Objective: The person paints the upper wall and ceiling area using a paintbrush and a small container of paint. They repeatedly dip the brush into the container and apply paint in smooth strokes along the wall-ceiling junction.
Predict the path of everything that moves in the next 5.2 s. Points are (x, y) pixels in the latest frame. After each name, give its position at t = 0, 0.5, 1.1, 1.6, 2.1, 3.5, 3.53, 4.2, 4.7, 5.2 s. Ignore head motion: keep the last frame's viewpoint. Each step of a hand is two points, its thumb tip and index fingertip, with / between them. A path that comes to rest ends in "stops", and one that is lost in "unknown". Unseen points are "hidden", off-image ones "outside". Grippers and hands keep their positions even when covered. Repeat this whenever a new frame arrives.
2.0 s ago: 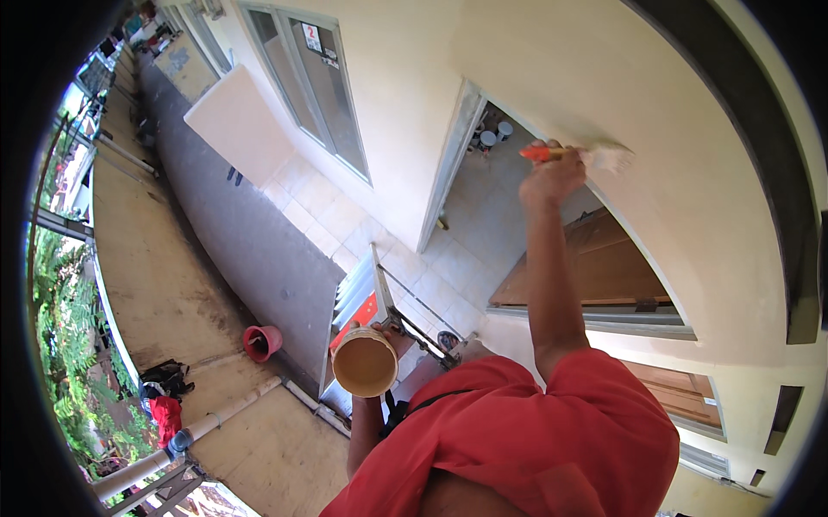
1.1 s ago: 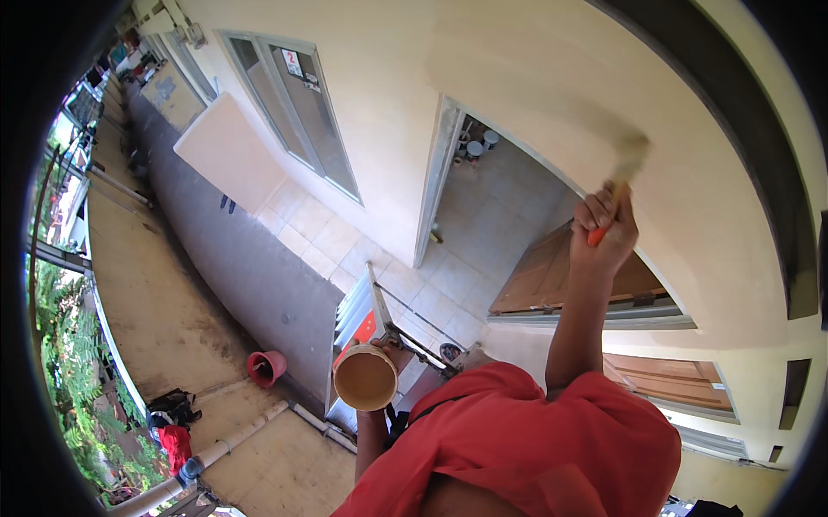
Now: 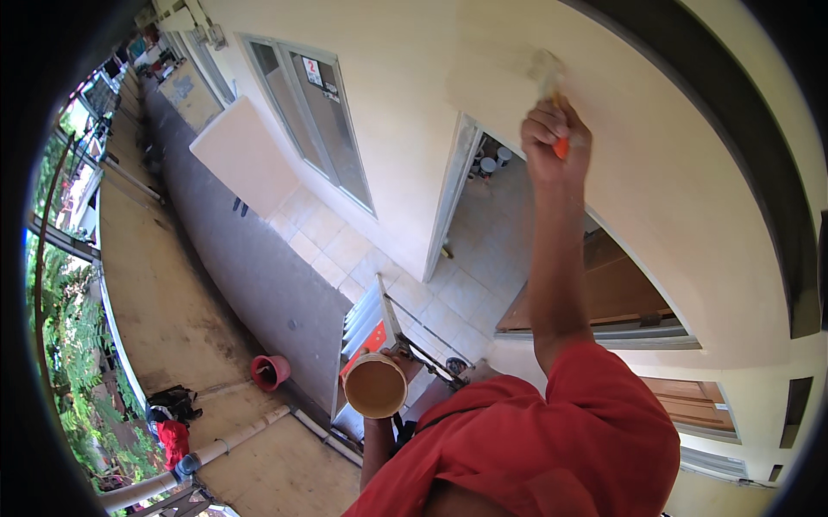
paintbrush with orange-tipped handle: (554, 101) (667, 168) (482, 87) (713, 215) (605, 145) (670, 188) (676, 184) (694, 210) (636, 190) (529, 174)
right hand: (565, 99)/(563, 107) (671, 162)/(654, 155) (489, 74)/(482, 90) (718, 209)/(697, 202) (604, 142)/(582, 160) (669, 193)/(637, 193) (672, 185)/(640, 186) (694, 204)/(666, 198) (642, 193)/(612, 198) (538, 167)/(516, 185)

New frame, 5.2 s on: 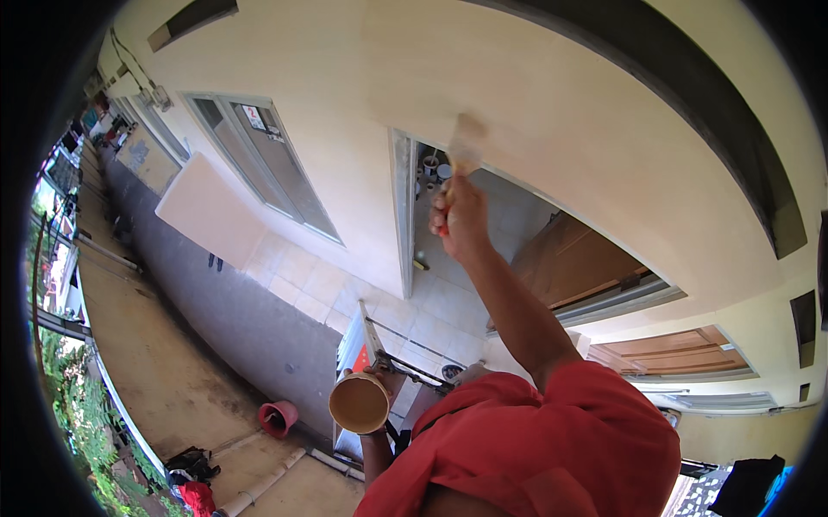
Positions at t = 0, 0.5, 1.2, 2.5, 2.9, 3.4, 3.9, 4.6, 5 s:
paintbrush with orange-tipped handle: (458, 171) (461, 96) (418, 87) (370, 68) (366, 48) (377, 175) (394, 7) (443, 40) (429, 146)
small paint container: (360, 402) (362, 402) (365, 404) (375, 408) (376, 407) (378, 405) stops
right hand: (466, 162)/(449, 184) (459, 89)/(435, 109) (419, 79)/(399, 103) (367, 59)/(351, 82) (361, 54)/(350, 80) (373, 162)/(370, 177) (389, 11)/(390, 21) (438, 43)/(434, 55) (426, 141)/(431, 149)

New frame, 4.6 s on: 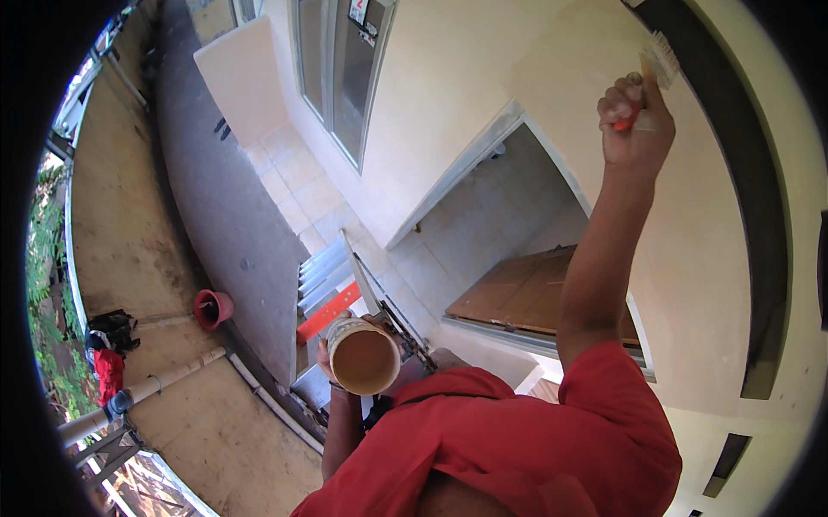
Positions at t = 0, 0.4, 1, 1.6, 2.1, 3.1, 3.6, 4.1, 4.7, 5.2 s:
paintbrush with orange-tipped handle: (647, 80) (549, 141) (534, 191) (526, 280) (532, 333) (410, 324) (409, 322) (423, 298) (456, 301) (469, 313)
small paint container: (362, 358) (362, 357) (348, 348) (329, 324) (323, 334) (309, 348) (304, 338) (377, 341) (436, 334) (408, 339)
left hand: (319, 337)/(347, 311) (318, 336)/(347, 311) (310, 332)/(340, 306) (300, 318)/(333, 296) (300, 325)/(338, 304) (308, 331)/(329, 306) (298, 333)/(321, 304) (371, 342)/(399, 314) (422, 321)/(448, 309) (414, 314)/(428, 305)
right hand: (638, 77)/(633, 84) (548, 134)/(550, 145) (539, 177)/(535, 189) (525, 298)/(524, 284) (533, 338)/(526, 332) (388, 349)/(398, 336) (388, 346)/(396, 336) (417, 302)/(409, 301) (458, 308)/(450, 302) (473, 315)/(464, 311)

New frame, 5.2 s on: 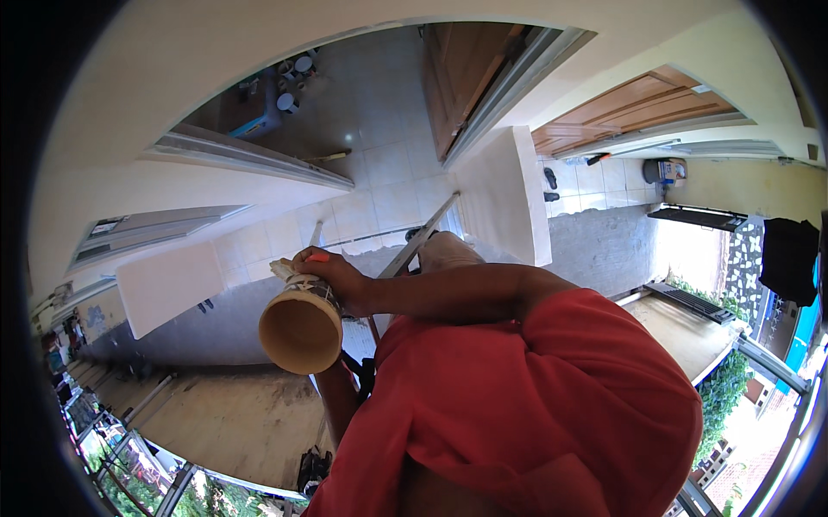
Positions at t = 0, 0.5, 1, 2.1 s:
paintbrush with orange-tipped handle: (295, 265) (287, 270) (285, 233) (351, 217)
small paint container: (301, 327) (320, 322) (345, 250) (413, 241)
left hand: (278, 316)/(284, 292) (298, 305)/(288, 291) (305, 334)/(297, 346) (332, 328)/(301, 346)
right hand: (295, 265)/(295, 266) (309, 259)/(306, 265) (325, 206)/(321, 217) (395, 202)/(392, 210)

